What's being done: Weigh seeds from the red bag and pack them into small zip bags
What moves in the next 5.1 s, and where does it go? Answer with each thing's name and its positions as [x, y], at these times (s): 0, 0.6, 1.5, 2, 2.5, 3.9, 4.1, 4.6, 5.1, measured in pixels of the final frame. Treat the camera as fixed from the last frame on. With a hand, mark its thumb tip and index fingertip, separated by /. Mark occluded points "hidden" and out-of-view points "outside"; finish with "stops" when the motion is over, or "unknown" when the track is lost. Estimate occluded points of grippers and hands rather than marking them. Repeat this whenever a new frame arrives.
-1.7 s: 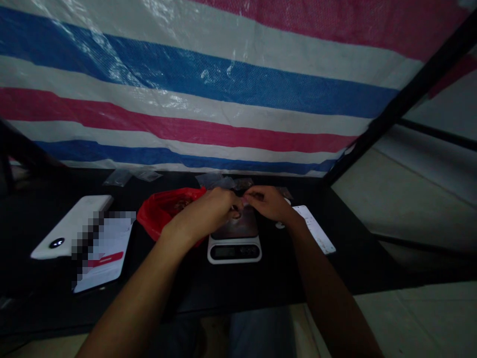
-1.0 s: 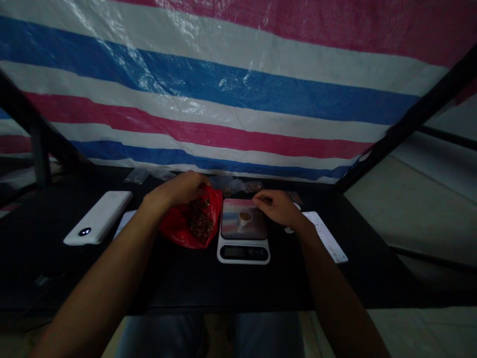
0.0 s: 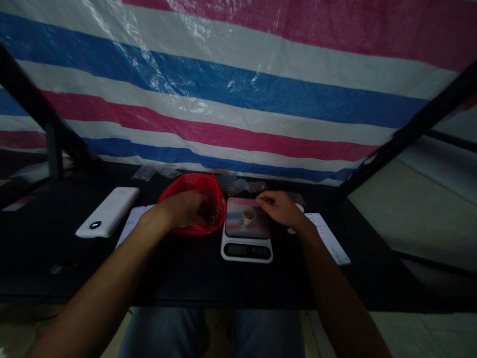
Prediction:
left hand: [204, 219]/[207, 211] [202, 211]/[211, 211] [251, 213]/[255, 219] [249, 214]/[257, 219] unknown
right hand: [258, 200]/[254, 205] [258, 201]/[255, 205] [259, 200]/[255, 205] [258, 210]/[256, 211] [259, 214]/[257, 216] [256, 197]/[252, 196] [247, 199]/[243, 199] [255, 212]/[253, 211] [256, 209]/[253, 209]

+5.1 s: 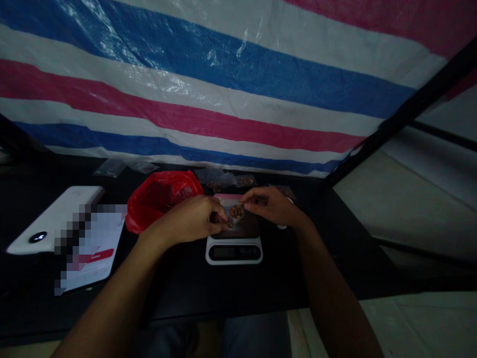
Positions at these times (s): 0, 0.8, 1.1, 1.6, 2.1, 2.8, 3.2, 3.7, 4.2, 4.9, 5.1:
small clear zip bag: [221, 179] [221, 179] [221, 179] [221, 179] [226, 178] [214, 158] [219, 207] [221, 208] [227, 204] [221, 200] [223, 201]
small clear weighing cup: [236, 213] [236, 213] [236, 213] [236, 213] [236, 213] [236, 213] [239, 208] [237, 205] [237, 202] hidden hidden
left hand: [224, 226]/[228, 227] [232, 210]/[233, 212] [234, 213]/[237, 213] [231, 213]/[236, 212] [230, 181]/[228, 167] [226, 164]/[224, 143] [222, 219]/[228, 189] [229, 222]/[229, 183] [232, 218]/[232, 180] [230, 206]/[210, 162] [229, 205]/[217, 167]
right hand: [245, 206]/[241, 206] [243, 206]/[239, 206] [245, 205]/[243, 207] [240, 213]/[238, 212] [248, 198]/[244, 198] [245, 212]/[241, 199] [238, 224]/[236, 208] [237, 215]/[230, 200] [236, 210]/[230, 191] [235, 215]/[229, 198] [229, 205]/[228, 201]

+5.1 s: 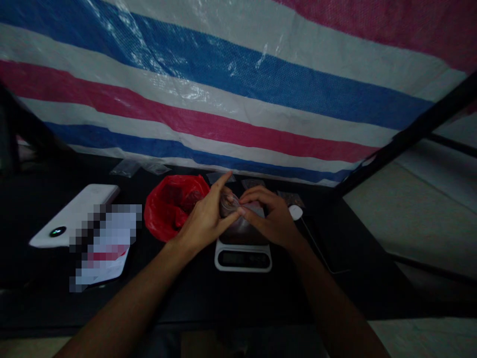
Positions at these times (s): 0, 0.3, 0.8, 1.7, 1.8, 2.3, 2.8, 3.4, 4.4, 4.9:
small clear zip bag: [236, 206] [235, 204] [238, 201] [238, 210] [237, 211] [262, 181] [254, 187] stops
left hand: [241, 211]/[231, 172] [242, 206]/[232, 176] [232, 189]/[232, 190] [242, 199]/[240, 200] [242, 199]/[241, 201] [216, 184]/[218, 185] [178, 193]/[172, 187] [181, 188]/[191, 173] [196, 214]/[203, 210] [202, 214]/[209, 210]
right hand: [241, 210]/[241, 206] [250, 196]/[246, 200] [250, 194]/[248, 196] [244, 198]/[243, 203] [244, 199]/[243, 204] [281, 177]/[279, 179] [262, 190]/[257, 190] [205, 221]/[198, 214] [234, 201]/[230, 206] [252, 214]/[247, 219]

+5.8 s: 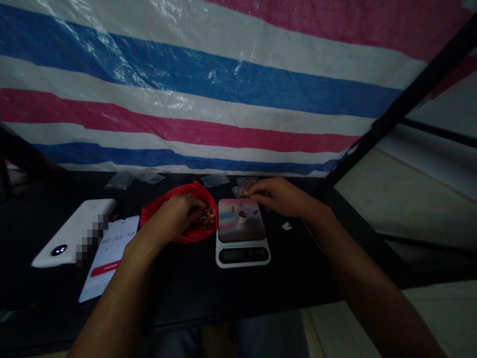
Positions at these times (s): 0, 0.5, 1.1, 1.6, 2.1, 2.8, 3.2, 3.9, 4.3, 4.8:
left hand: [199, 209]/[208, 210] [208, 206]/[215, 204] [247, 207]/[255, 213] [250, 214]/[257, 214] [241, 203]/[248, 206] [233, 201]/[241, 193] [232, 193]/[239, 193] [228, 192]/[234, 191] [237, 201]/[241, 197] [205, 224]/[213, 217]
right hand: [251, 200]/[246, 203] [248, 208]/[244, 208] [253, 206]/[248, 206] [256, 207]/[256, 204] [250, 204]/[247, 203] [252, 200]/[248, 200] [254, 198]/[249, 200] [241, 198]/[239, 201] [246, 207]/[243, 207] [246, 204]/[243, 207]

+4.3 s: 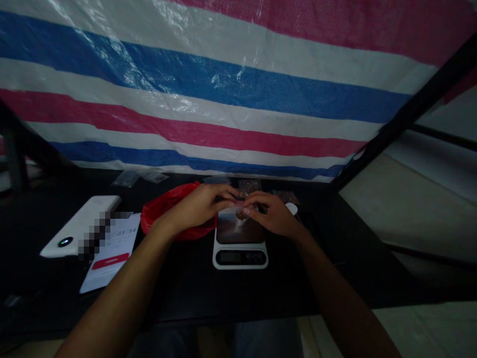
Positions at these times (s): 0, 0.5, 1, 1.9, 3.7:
left hand: [236, 203]/[241, 199] [204, 224]/[213, 218] unknown

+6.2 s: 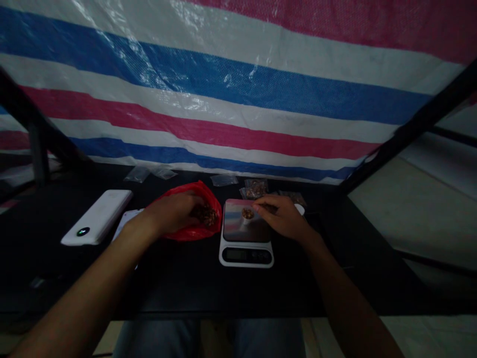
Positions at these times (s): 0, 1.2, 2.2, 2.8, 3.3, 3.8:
right hand: [255, 207]/[250, 209] [257, 207]/[254, 208] [257, 207]/[252, 208] [257, 205]/[253, 208] [255, 204]/[247, 203] [249, 209]/[239, 206]

